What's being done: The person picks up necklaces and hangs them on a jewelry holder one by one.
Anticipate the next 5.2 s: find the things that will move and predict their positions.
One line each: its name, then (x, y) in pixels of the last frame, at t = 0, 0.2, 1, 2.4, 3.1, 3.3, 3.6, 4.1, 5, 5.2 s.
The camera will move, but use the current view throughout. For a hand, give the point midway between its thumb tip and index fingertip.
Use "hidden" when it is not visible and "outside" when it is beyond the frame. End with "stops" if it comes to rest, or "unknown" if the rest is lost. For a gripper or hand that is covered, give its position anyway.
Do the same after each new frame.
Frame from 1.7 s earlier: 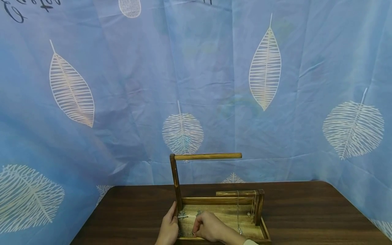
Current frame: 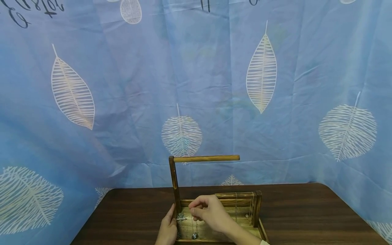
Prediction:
thin silver necklace with ring pendant: (195, 229) (196, 226) (196, 216) (194, 186) (196, 180) (201, 180) (206, 179) (217, 178) (241, 174) (242, 174)
right hand: (194, 210) (193, 202) (194, 181) (191, 145) (194, 140) (198, 139) (204, 138) (216, 136) (242, 131) (244, 130)

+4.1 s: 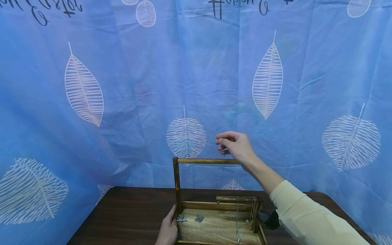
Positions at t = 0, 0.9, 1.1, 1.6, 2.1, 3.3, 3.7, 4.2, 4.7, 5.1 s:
thin silver necklace with ring pendant: (221, 180) (245, 177) (246, 177) (239, 176) (222, 181) (196, 186) (190, 189) stops
right hand: (222, 139) (247, 135) (249, 134) (241, 137) (224, 142) (194, 149) (190, 154) (187, 162) (186, 169) (187, 172)

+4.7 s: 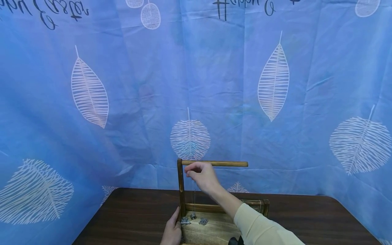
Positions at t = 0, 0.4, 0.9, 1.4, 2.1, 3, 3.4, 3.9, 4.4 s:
right hand: (190, 171) (191, 174) (191, 183) (190, 220) (186, 240) (190, 241) (188, 240) (189, 232) (189, 223)

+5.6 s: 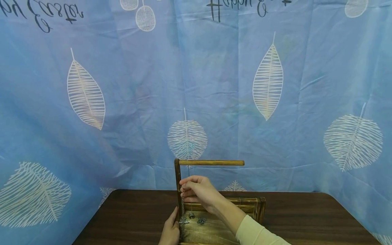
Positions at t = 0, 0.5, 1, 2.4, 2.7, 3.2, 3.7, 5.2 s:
thick silver chain necklace: (183, 211) (185, 200) (186, 189) (198, 181) (204, 180) (215, 180) (226, 179) (243, 179)
right hand: (186, 184) (186, 169) (187, 157) (199, 142) (206, 142) (218, 142) (230, 142) (248, 141)

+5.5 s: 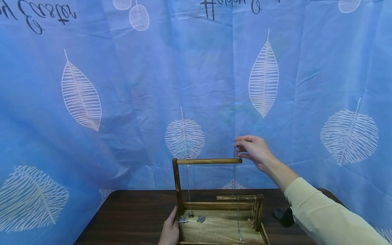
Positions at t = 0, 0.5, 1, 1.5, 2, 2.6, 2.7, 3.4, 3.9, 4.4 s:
thick silver chain necklace: (235, 179) (224, 179) (212, 182) (202, 183) (199, 183) (194, 185) (195, 186) (197, 188) stops
right hand: (241, 141) (228, 143) (216, 147) (205, 150) (201, 149) (199, 152) (199, 152) (202, 161) (203, 162) (200, 164)

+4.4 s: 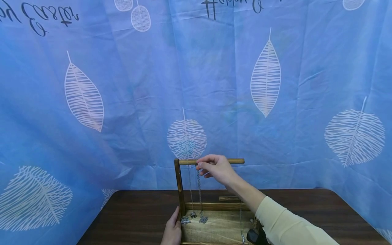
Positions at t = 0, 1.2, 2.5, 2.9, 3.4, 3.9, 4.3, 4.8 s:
silver chain necklace with bar charm: (186, 220) (186, 220) hidden hidden (183, 224) (184, 224) (186, 218) (189, 211)
right hand: (202, 164) (187, 212) (187, 226) (186, 227) (185, 225) (186, 218) (186, 206) (185, 188)

